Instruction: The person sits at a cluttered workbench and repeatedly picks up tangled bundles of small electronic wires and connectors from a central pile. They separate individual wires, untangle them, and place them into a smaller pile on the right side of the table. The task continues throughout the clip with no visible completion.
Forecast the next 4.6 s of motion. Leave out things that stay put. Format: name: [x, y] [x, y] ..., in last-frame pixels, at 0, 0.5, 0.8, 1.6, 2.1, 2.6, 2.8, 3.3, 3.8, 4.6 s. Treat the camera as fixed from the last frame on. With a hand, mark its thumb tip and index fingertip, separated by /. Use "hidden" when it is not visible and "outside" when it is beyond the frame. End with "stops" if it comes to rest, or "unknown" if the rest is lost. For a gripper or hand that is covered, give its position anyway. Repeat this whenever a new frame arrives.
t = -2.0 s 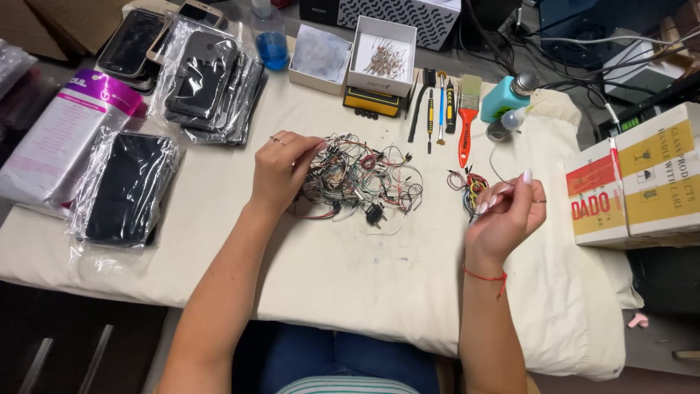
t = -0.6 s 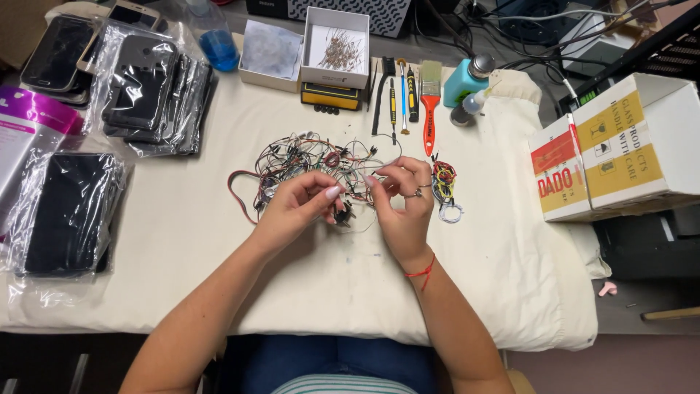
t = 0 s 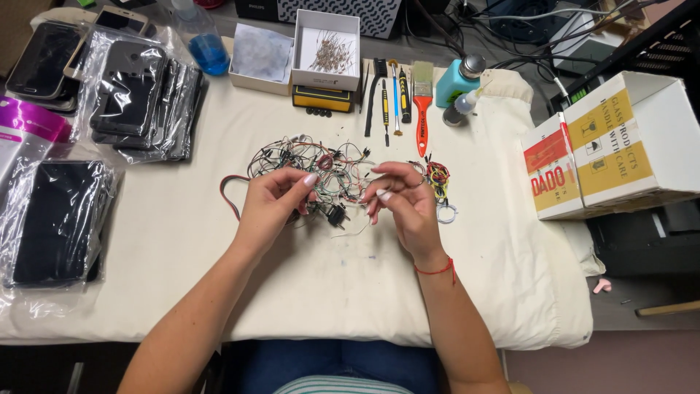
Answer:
thin gray wire: [341, 182] [330, 189] [314, 203] [354, 193] [379, 182] [353, 187] [333, 194] [344, 198] [353, 202] [330, 205]
left hand: [313, 179]/[317, 179] [300, 172]/[310, 173] [295, 166]/[323, 173] [328, 199]/[334, 190] [342, 222]/[350, 208] [325, 200]/[331, 195] [322, 190]/[328, 179] [337, 206]/[346, 199] [342, 218]/[349, 212] [323, 203]/[331, 199]
right hand: [382, 193]/[375, 170] [356, 190]/[353, 184] [329, 216]/[324, 213] [375, 186]/[376, 178] [411, 178]/[409, 169] [375, 182]/[367, 178] [339, 207]/[330, 207] [353, 198]/[355, 192] [363, 190]/[369, 186] [336, 212]/[328, 215]

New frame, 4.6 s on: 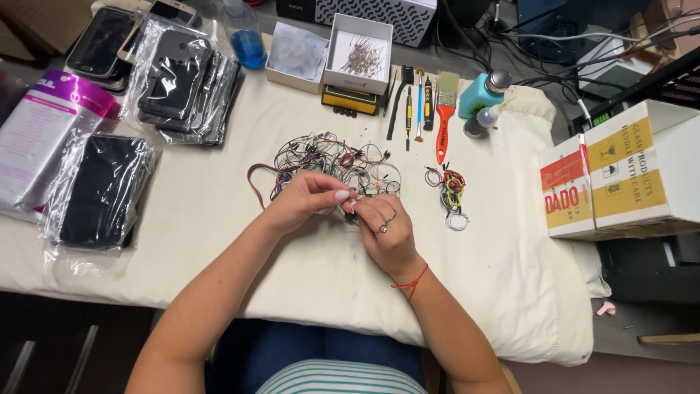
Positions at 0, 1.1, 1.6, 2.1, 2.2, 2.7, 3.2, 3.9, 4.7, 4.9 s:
left hand: [346, 196]/[354, 193] [351, 197]/[358, 190] [354, 213]/[362, 210] [356, 209]/[363, 202] [357, 207]/[364, 200] [357, 199]/[364, 191] [361, 201]/[368, 194] [351, 193]/[357, 187] [358, 197]/[366, 195] [356, 195]/[360, 189]
right hand: [358, 205]/[351, 206] [361, 204]/[357, 202] [364, 201]/[370, 197] [365, 198]/[373, 194] [366, 196]/[374, 191] [374, 189]/[375, 188] [370, 194]/[371, 195] [357, 202]/[363, 190] [366, 216]/[356, 213] [359, 214]/[352, 204]

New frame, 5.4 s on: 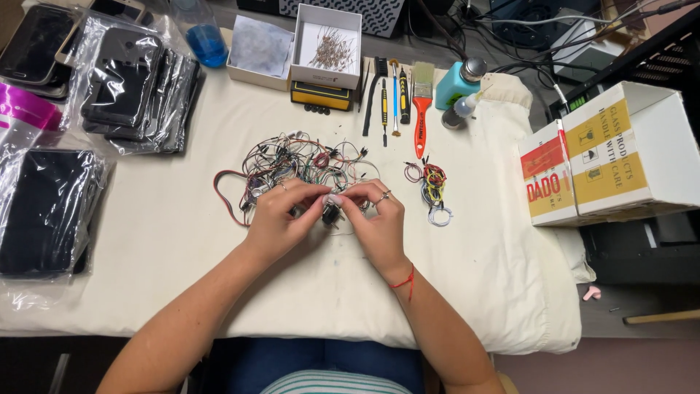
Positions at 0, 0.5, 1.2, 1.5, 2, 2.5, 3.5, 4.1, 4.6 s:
thin gray wire: [330, 200] [336, 198] [336, 194] [334, 195] [333, 200] [332, 202] [374, 179] [451, 179] [452, 179]
left hand: [324, 198]/[329, 190] [327, 201]/[332, 193] [327, 200]/[329, 188] [324, 197]/[325, 184] [325, 198]/[331, 186] [327, 197]/[333, 187] [312, 176]/[325, 185] [297, 181]/[318, 191] [290, 183]/[315, 191]
right hand: [337, 197]/[343, 195] [341, 192]/[347, 193] [345, 187]/[347, 187] [339, 194]/[338, 181] [339, 201]/[336, 190] [340, 207]/[334, 203] [383, 177]/[384, 175] [461, 179]/[460, 181] [468, 184]/[462, 184]

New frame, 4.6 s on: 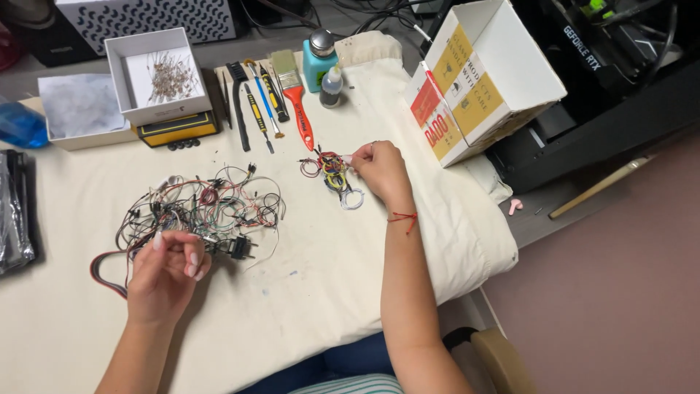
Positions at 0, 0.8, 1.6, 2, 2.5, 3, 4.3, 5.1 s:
thin black wire: hidden hidden hidden hidden hidden hidden [181, 232] [220, 226]
large tangle of wires and connectors: [197, 219] [197, 219] [197, 219] [197, 219] [193, 218] [191, 219] [172, 229] [179, 227]
left hand: [159, 240]/[193, 235] [142, 243]/[174, 238] outside/[14, 242] [58, 218]/[49, 213] [156, 234]/[144, 220] [143, 230]/[139, 225] [165, 235]/[158, 218] [156, 234]/[151, 221]
right hand: [356, 161]/[352, 163] [344, 147]/[351, 158] [235, 205]/[244, 216] [215, 248]/[225, 254] [208, 257]/[220, 264] [205, 261]/[216, 268] [193, 226]/[193, 217] [273, 218]/[271, 216]

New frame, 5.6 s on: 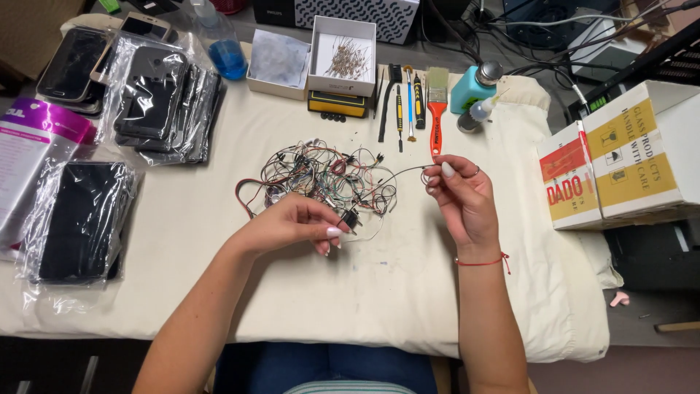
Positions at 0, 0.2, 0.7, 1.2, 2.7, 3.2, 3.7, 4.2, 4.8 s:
thin black wire: [392, 176] [387, 171] [354, 198] [338, 229] [346, 212] [348, 213] [345, 218] [348, 217] [349, 209]
left hand: [337, 237]/[345, 231] [336, 232]/[343, 230] [320, 207]/[326, 194] [334, 206]/[339, 197] [340, 214]/[347, 208] [338, 214]/[348, 208] [334, 222]/[353, 216] [339, 222]/[350, 215] [342, 217]/[347, 207]
right hand: [444, 169]/[438, 158] [440, 164]/[436, 155] [383, 193]/[379, 187] [364, 240]/[360, 240] [344, 221]/[344, 221] [353, 215]/[353, 215] [350, 222]/[346, 222] [351, 216]/[353, 213] [357, 208]/[359, 202]

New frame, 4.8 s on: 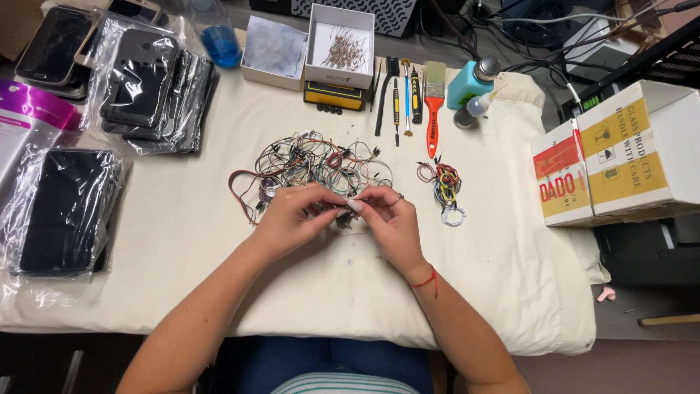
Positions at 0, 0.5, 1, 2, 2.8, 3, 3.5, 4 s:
right hand: [355, 203]/[357, 197] [363, 193]/[363, 188] [345, 207]/[346, 187] [352, 213]/[350, 204] [347, 208]/[354, 199] [356, 203]/[358, 198] [359, 200]/[360, 194] [349, 204]/[351, 193]

